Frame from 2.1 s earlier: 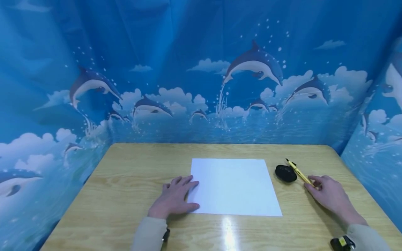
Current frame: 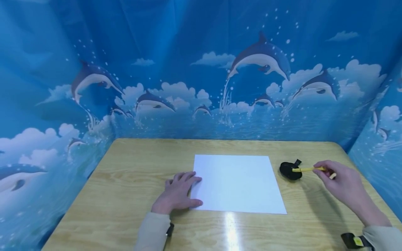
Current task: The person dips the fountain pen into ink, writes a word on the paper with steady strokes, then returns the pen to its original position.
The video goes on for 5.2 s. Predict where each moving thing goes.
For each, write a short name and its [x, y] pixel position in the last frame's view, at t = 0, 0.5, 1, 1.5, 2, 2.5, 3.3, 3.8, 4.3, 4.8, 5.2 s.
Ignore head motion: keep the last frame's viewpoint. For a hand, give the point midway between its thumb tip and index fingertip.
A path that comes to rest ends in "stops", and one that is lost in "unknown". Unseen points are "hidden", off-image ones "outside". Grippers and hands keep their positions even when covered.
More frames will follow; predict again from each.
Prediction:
yellow fountain pen: [311, 169] [309, 169] [307, 172] [307, 174] [307, 173] [306, 172] [306, 170] [289, 171] [270, 170] [256, 168] [245, 167]
right hand: [315, 170] [312, 167] [305, 173] [300, 173] [298, 172] [295, 170] [291, 166] [274, 166] [256, 166] [243, 166] [234, 167]

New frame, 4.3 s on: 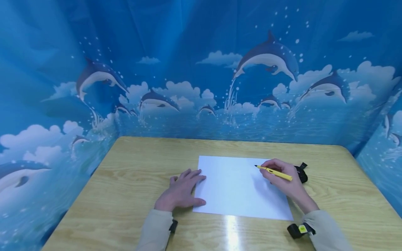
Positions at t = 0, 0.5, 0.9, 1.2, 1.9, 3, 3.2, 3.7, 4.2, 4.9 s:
yellow fountain pen: [275, 173] [260, 170] [249, 169] [243, 168] [233, 169] [232, 169] [233, 169] [234, 169] [236, 170] [241, 171]
right hand: [260, 169] [247, 168] [238, 168] [231, 168] [223, 169] [222, 170] [223, 170] [225, 170] [227, 171] [231, 171]

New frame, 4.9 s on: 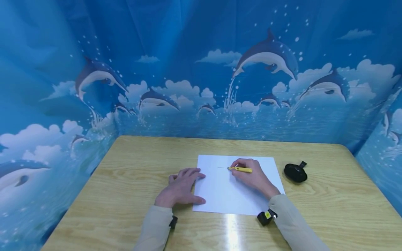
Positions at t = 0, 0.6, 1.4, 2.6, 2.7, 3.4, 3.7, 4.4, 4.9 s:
yellow fountain pen: [241, 169] [244, 169] [249, 170] [257, 170] [258, 170] [262, 171] [263, 172] [265, 172] [266, 172]
right hand: [231, 170] [235, 170] [240, 171] [248, 171] [249, 171] [252, 171] [253, 171] [255, 171] [257, 171]

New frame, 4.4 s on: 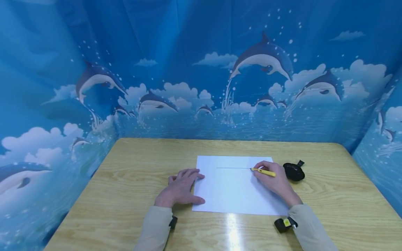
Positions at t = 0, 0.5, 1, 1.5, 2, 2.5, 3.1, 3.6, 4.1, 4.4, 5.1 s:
yellow fountain pen: [263, 172] [264, 172] [266, 172] [267, 172] [268, 172] [270, 172] [263, 167] [254, 160] [250, 159] stops
right hand: [253, 170] [255, 170] [256, 170] [258, 170] [259, 170] [261, 170] [253, 165] [243, 159] [241, 159] stops

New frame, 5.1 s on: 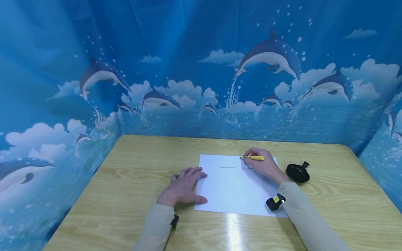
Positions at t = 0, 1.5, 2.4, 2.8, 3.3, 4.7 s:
yellow fountain pen: [252, 158] [254, 160] [254, 163] [253, 164] [253, 166] [252, 172]
right hand: [243, 157] [243, 161] [244, 164] [243, 165] [242, 168] [241, 174]

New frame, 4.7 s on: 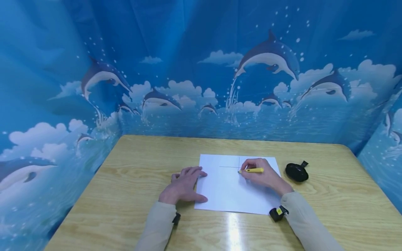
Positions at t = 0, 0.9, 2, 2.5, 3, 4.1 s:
yellow fountain pen: [251, 171] [251, 173] [249, 175] [249, 176] [248, 177] [246, 180]
right hand: [241, 173] [239, 177] [239, 179] [238, 180] [237, 182] [234, 186]

